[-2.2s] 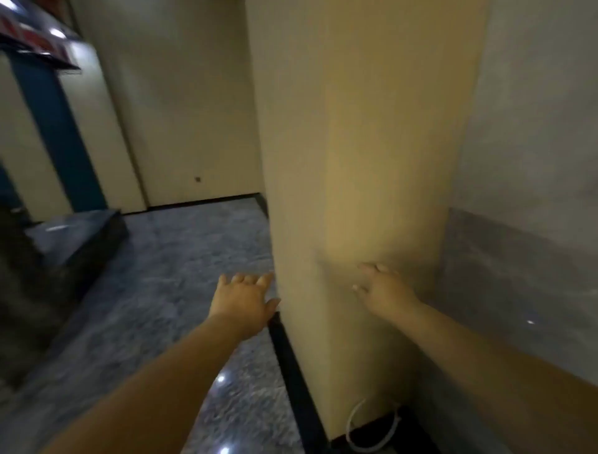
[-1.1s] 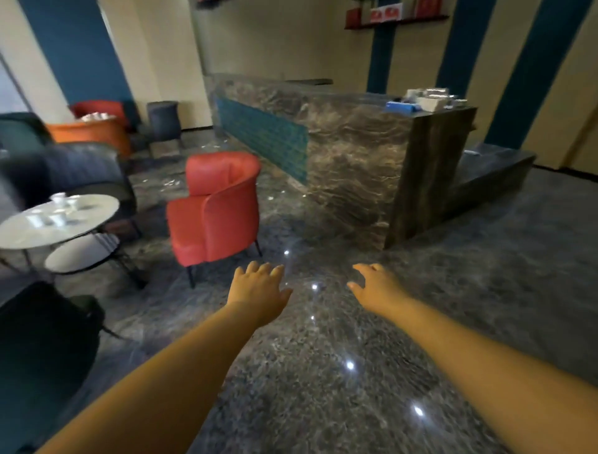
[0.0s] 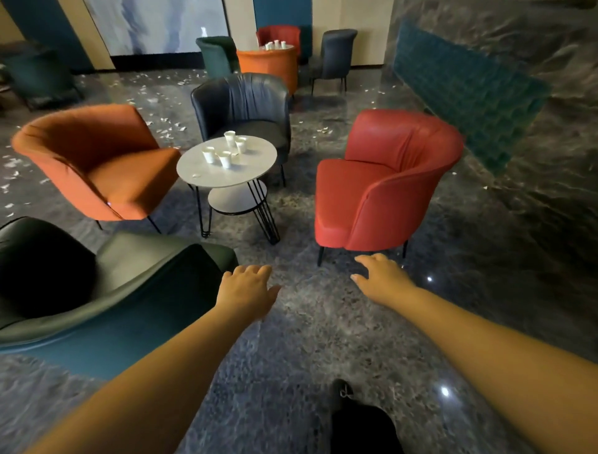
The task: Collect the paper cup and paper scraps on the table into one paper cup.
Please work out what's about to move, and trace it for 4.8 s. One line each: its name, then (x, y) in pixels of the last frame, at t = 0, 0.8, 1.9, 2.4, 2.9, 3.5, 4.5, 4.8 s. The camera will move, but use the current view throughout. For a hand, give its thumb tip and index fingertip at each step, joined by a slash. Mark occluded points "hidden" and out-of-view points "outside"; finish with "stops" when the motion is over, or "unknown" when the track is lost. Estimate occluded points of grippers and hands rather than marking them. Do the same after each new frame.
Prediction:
white paper cup: (209, 155) (209, 155) (209, 155) (209, 155) (211, 157) (219, 145) (229, 153) (230, 156)
left hand: (280, 283)/(269, 265) (240, 177)/(231, 169) (202, 132)/(193, 128) (203, 147)/(199, 137) (209, 158)/(209, 147) (220, 143)/(219, 138) (228, 137)/(224, 137) (237, 142)/(236, 144)
right hand: (352, 274)/(358, 256) (282, 169)/(284, 164) (234, 131)/(234, 127) (219, 146)/(225, 142) (219, 161)/(226, 153) (225, 159)/(234, 152) (225, 158)/(233, 148) (228, 159)/(233, 153)

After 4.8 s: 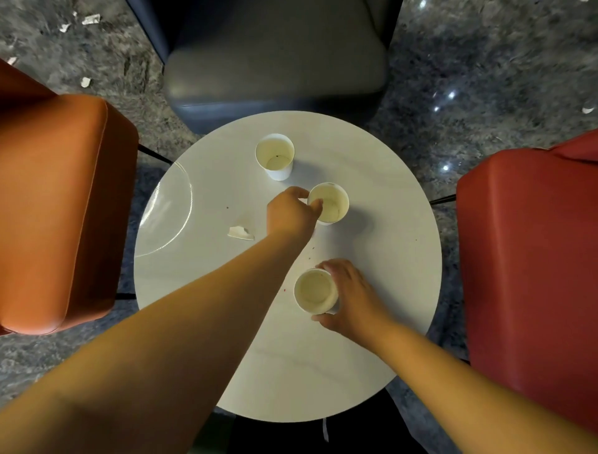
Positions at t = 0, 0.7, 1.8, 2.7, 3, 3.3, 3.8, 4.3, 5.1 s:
white paper cup: (317, 293) (356, 266) (346, 253) (331, 249) (324, 249) (324, 249) (338, 251) (346, 251) (294, 263)
white paper cup: (329, 203) (337, 259) (347, 250) hidden hidden hidden hidden hidden hidden
white paper cup: (275, 156) (275, 156) (303, 169) (331, 248) (323, 247) (323, 247) (338, 249) (346, 250) (291, 261)
white paper scrap: (240, 233) (240, 233) hidden (244, 232) (242, 235) (283, 219) hidden hidden hidden
left hand: (318, 199)/(307, 194) (312, 243)/(321, 233) (299, 195)/(297, 190) (250, 234)/(244, 218) (244, 234)/(240, 237) (280, 221)/(280, 220) (295, 228)/(288, 216) (300, 231)/(296, 230) (225, 320)/(220, 309)
right hand: (314, 313)/(319, 266) (327, 288)/(346, 249) (330, 277)/(352, 238) (316, 276)/(336, 235) (308, 275)/(328, 233) (306, 275)/(327, 235) (320, 277)/(345, 236) (330, 276)/(355, 236) (279, 292)/(296, 251)

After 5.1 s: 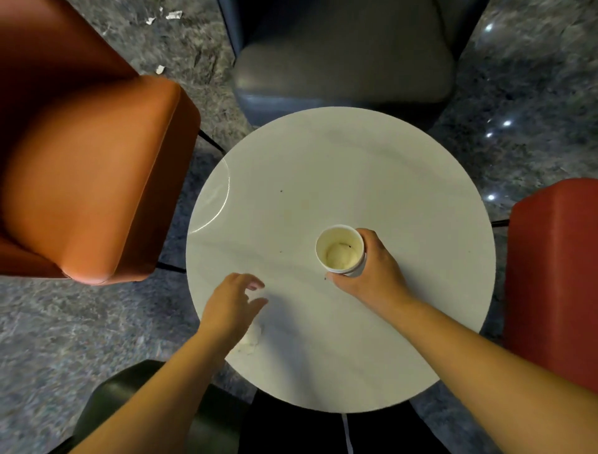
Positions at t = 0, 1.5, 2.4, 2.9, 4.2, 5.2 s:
white paper cup: (341, 252) (313, 262) (326, 266) (369, 258) outside outside
white paper cup: (340, 249) (312, 260) (325, 263) (369, 253) outside outside
white paper scrap: (250, 335) (250, 335) (285, 254) hidden hidden hidden
left hand: (265, 297)/(262, 285) (251, 258)/(255, 251) (291, 250)/(275, 260) (302, 228)/(306, 233) outside outside
right hand: (325, 277)/(346, 239) (299, 286)/(318, 246) (312, 288)/(332, 250) (346, 283)/(381, 237) outside outside

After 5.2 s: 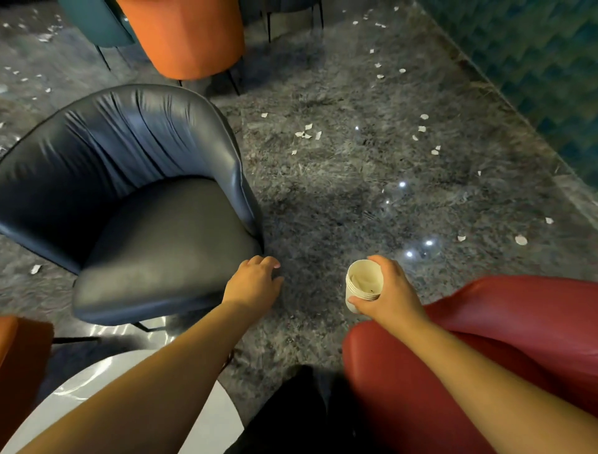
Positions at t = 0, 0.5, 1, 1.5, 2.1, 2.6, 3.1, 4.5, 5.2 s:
white paper cup: (363, 286) (319, 172) (320, 92) (314, 34) outside outside outside outside outside
white paper cup: (364, 278) (321, 166) (322, 87) (315, 30) outside outside outside outside outside
left hand: (280, 273)/(276, 261) (262, 173)/(261, 168) (276, 93)/(275, 91) (267, 46)/(263, 47) outside outside outside outside outside
right hand: (348, 302)/(366, 259) (308, 183)/(321, 149) (312, 100)/(320, 76) (307, 42)/(312, 22) outside outside outside outside outside

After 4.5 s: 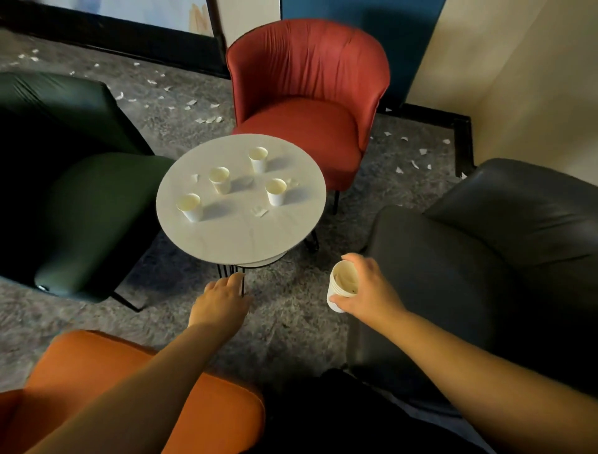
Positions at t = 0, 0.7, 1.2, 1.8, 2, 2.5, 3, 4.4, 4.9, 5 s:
white paper cup: (342, 286) (291, 188) (262, 182) (243, 197) (242, 194) (249, 194) (256, 191) (284, 210) (285, 168) (283, 164)
white paper cup: (346, 278) (293, 182) (264, 179) (246, 194) (246, 192) (252, 193) (260, 189) (289, 209) (291, 168) (289, 164)
white paper cup: (191, 208) (191, 208) (191, 208) (196, 192) (202, 160) (221, 175) (237, 126) (272, 171) (270, 164) (270, 164)
white paper cup: (221, 180) (221, 180) (221, 180) (221, 180) (221, 180) (224, 183) (249, 137) hidden hidden hidden
white paper cup: (258, 159) (258, 159) (258, 159) (258, 159) (258, 159) (258, 159) (258, 159) (276, 189) hidden hidden
left hand: (249, 292)/(239, 273) (211, 207)/(197, 194) (197, 206)/(198, 177) (193, 200)/(204, 179) (203, 172)/(202, 146) (222, 184)/(226, 164) (246, 139)/(238, 118) (272, 192)/(282, 170) (246, 179)/(251, 156) (240, 178)/(241, 156)
right hand: (331, 299)/(343, 255) (284, 197)/(288, 170) (248, 188)/(265, 170) (230, 199)/(253, 185) (230, 197)/(251, 183) (236, 197)/(259, 183) (244, 193)/(266, 182) (272, 211)/(295, 200) (273, 169)/(299, 158) (271, 166)/(296, 154)

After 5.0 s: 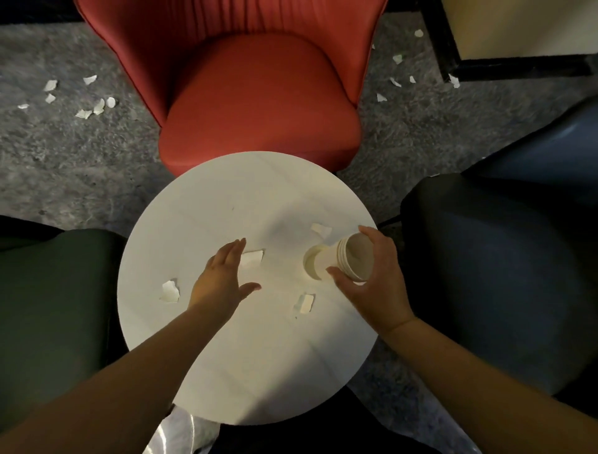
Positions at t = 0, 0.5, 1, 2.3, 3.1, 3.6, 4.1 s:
white paper cup: (358, 256) (314, 264) (316, 269) (324, 262) (323, 261) (330, 263) (335, 263)
white paper cup: (314, 265) (311, 266) (313, 270) (323, 264) (322, 263) (329, 265) (334, 265)
white paper scrap: (252, 258) (252, 258) (252, 258) (252, 258) (323, 263) hidden hidden
white paper scrap: (306, 303) (306, 303) (306, 303) (306, 303) (306, 303) (306, 305) (336, 259)
left hand: (259, 282)/(239, 237) (173, 296)/(155, 279) (177, 293)/(173, 286) (244, 260)/(244, 251) (289, 246)/(296, 242) (303, 296)/(296, 299) (326, 249)/(328, 251)
right hand: (327, 271)/(358, 228) (300, 283)/(311, 241) (300, 288)/(311, 244) (310, 282)/(324, 239) (307, 281)/(323, 239) (316, 283)/(331, 240) (315, 281)/(330, 242)

